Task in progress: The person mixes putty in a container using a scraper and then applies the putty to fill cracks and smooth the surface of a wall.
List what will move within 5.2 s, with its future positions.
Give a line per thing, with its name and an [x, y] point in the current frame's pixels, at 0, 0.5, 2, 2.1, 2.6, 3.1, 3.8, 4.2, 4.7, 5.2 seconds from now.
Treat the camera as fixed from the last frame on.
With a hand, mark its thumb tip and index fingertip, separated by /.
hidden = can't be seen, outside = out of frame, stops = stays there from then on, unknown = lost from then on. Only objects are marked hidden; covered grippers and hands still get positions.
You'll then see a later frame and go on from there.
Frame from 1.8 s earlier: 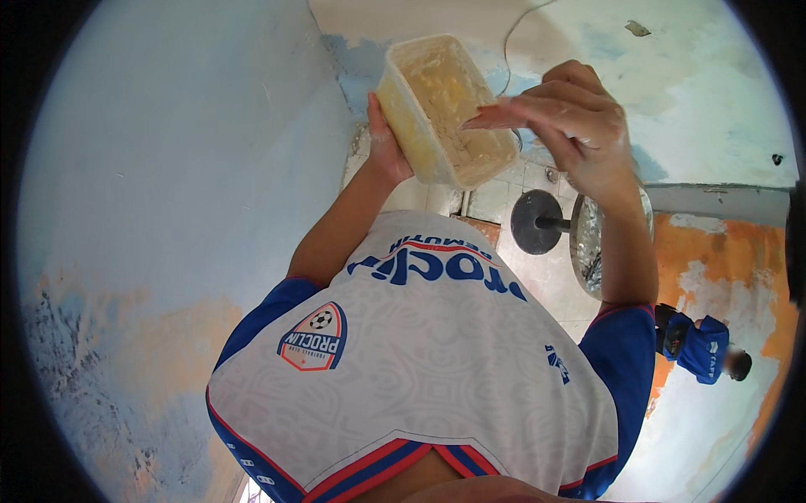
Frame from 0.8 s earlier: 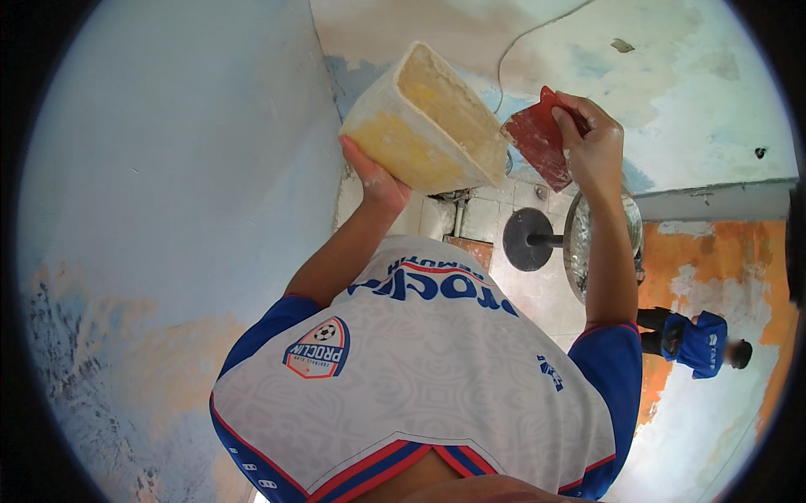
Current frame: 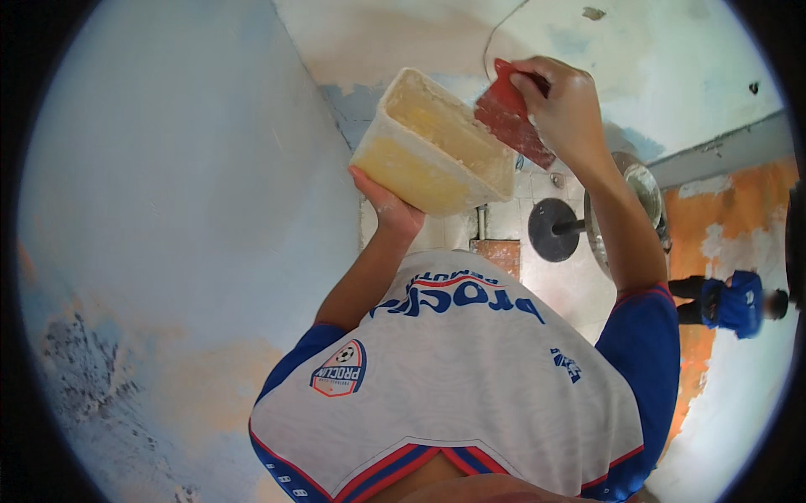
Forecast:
rectangular plastic putty tub: [431, 143] [429, 147] [515, 125] [515, 125] [516, 129] [520, 131] [534, 144] [537, 149] [534, 160] [532, 168]
red plastic scraper: [514, 113] [494, 111] [578, 117] [582, 109] [572, 118] [577, 136] [600, 152] [633, 154] [627, 167] [616, 180]
left hand: [343, 169]/[389, 128] [340, 180]/[381, 130] [460, 128]/[495, 105] [459, 129]/[493, 104] [463, 136]/[494, 109] [468, 145]/[500, 115] [487, 157]/[511, 126] [488, 162]/[510, 128] [487, 168]/[512, 134] [485, 172]/[518, 138]
right hand: [522, 76]/[519, 68] [510, 72]/[507, 63] [589, 129]/[588, 113] [592, 126]/[591, 110] [589, 126]/[586, 114] [589, 144]/[585, 134] [615, 166]/[616, 155] [639, 168]/[642, 157] [633, 169]/[634, 153] [625, 171]/[623, 158]

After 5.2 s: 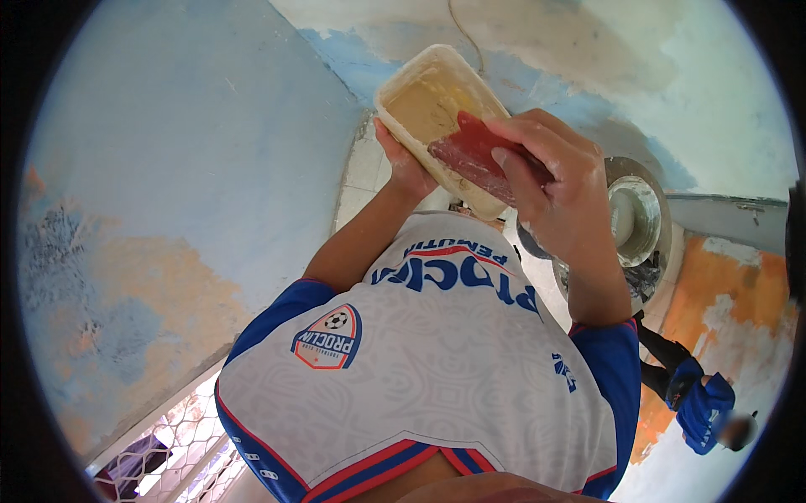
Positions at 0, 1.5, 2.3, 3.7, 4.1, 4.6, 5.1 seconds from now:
rectangular plastic putty tub: [443, 126] [375, 169] [440, 200] [564, 286] [536, 269] [518, 252] [588, 265]
red plastic scraper: [481, 155] [327, 210] [465, 194] [620, 327] [584, 315] [560, 279] [650, 311]
left hand: [367, 121]/[434, 88] [326, 157]/[385, 130] [360, 184]/[429, 166] [486, 311]/[535, 248] [456, 280]/[507, 223] [443, 264]/[494, 212] [524, 280]/[573, 227]
right hand: [515, 146]/[499, 120] [356, 195]/[336, 173] [491, 200]/[502, 180] [625, 333]/[631, 336] [598, 318]/[601, 320] [576, 285]/[581, 279] [654, 319]/[663, 316]

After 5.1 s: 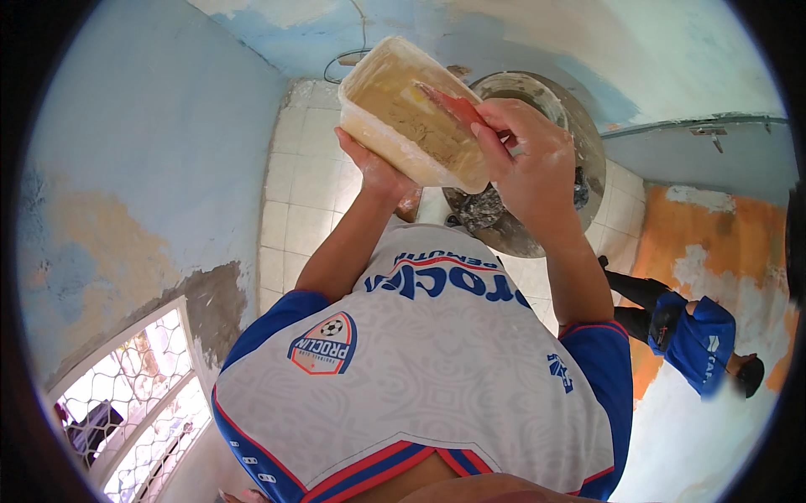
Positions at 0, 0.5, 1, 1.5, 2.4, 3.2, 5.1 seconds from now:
rectangular plastic putty tub: [414, 117] [480, 168] [487, 173] [440, 202] [451, 190] [501, 161] [487, 187]
red plastic scraper: [457, 109] [564, 161] [538, 177] [465, 187] [474, 176] [526, 150] [521, 177]
small white and blue bottle: hidden hidden hidden [511, 135] [535, 124] [621, 172] [553, 118]
left hand: [329, 130]/[390, 86] [397, 164]/[461, 120] [417, 184]/[463, 144] [376, 224]/[408, 183] [385, 204]/[416, 167] [430, 161]/[473, 125] [419, 197]/[468, 164]
right hand: [478, 126]/[480, 111] [582, 167]/[591, 150] [552, 178]/[557, 167] [526, 130]/[532, 117] [527, 136]/[528, 113] [620, 191]/[620, 144] [543, 133]/[552, 104]

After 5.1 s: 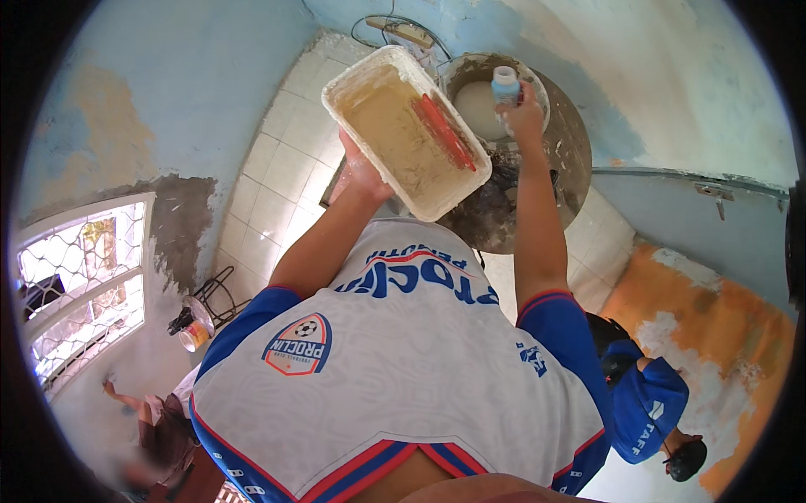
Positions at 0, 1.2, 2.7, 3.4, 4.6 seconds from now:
rectangular plastic putty tub: [405, 132] [248, 111] outside outside [216, 2]
red plastic scraper: [443, 132] [219, 88] outside outside outside
left hand: [336, 124]/[394, 109] [201, 139]/[233, 96] [189, 0]/outside outside outside
right hand: [494, 107]/[513, 82] [228, 98]/[227, 87] outside outside outside

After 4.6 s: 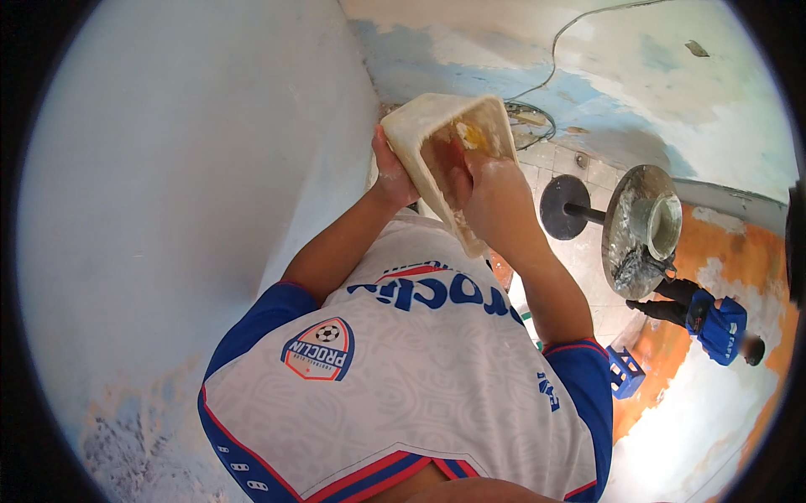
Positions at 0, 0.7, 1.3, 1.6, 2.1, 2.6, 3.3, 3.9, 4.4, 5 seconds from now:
rectangular plastic putty tub: [448, 158] [449, 158] [442, 150] [441, 151] [449, 149] [457, 153] [451, 147] [442, 137] [443, 142] [442, 129]
red plastic scraper: [451, 156] [441, 161] [465, 146] [448, 155] [466, 140] [464, 153] [458, 139] [469, 120] [463, 113] [431, 131]
left hand: [365, 123]/[438, 111] [366, 123]/[437, 112] [364, 118]/[435, 106] [365, 119]/[433, 105] [371, 113]/[441, 103] [379, 113]/[450, 103] [376, 112]/[444, 100] [367, 107]/[437, 93] [373, 103]/[446, 95] [364, 96]/[435, 84]
right hand: [459, 169]/[467, 167] [455, 170]/[462, 170] [465, 169]/[472, 165] [450, 168]/[462, 166] [465, 163]/[474, 164] [468, 167]/[477, 165] [463, 156]/[475, 150] [470, 144]/[477, 136] [458, 130]/[461, 125] [443, 139]/[448, 130]

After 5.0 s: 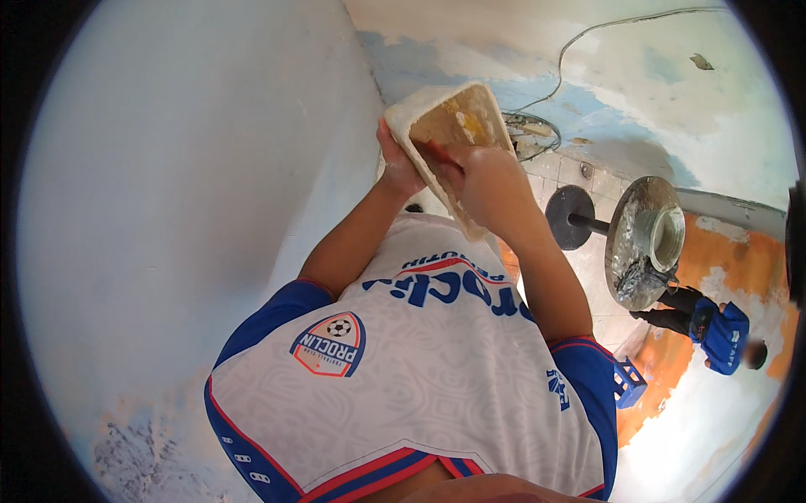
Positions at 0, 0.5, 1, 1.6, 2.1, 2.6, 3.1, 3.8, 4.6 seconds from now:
rectangular plastic putty tub: [448, 148] [478, 125] [528, 114] [564, 110] [539, 85] [488, 45] [463, 1] [486, 5] [619, 94]
red plastic scraper: [437, 153] [514, 135] [587, 119] [643, 100] [618, 93] [594, 51] outside outside [701, 52]
left hand: [371, 116]/[442, 103] [397, 106]/[461, 83] [459, 97]/[506, 72] [512, 86]/[543, 70] [477, 73]/[519, 56] [410, 38]/[467, 25] [364, 1]/outside outside [561, 31]/[607, 53]
right hand: [449, 162]/[454, 152] [521, 152]/[529, 151] [600, 142]/[593, 140] [658, 119]/[646, 110] [633, 108]/[628, 96] [599, 88]/[599, 57] [625, 32]/outside [623, 33]/[615, 9] [709, 80]/[715, 76]

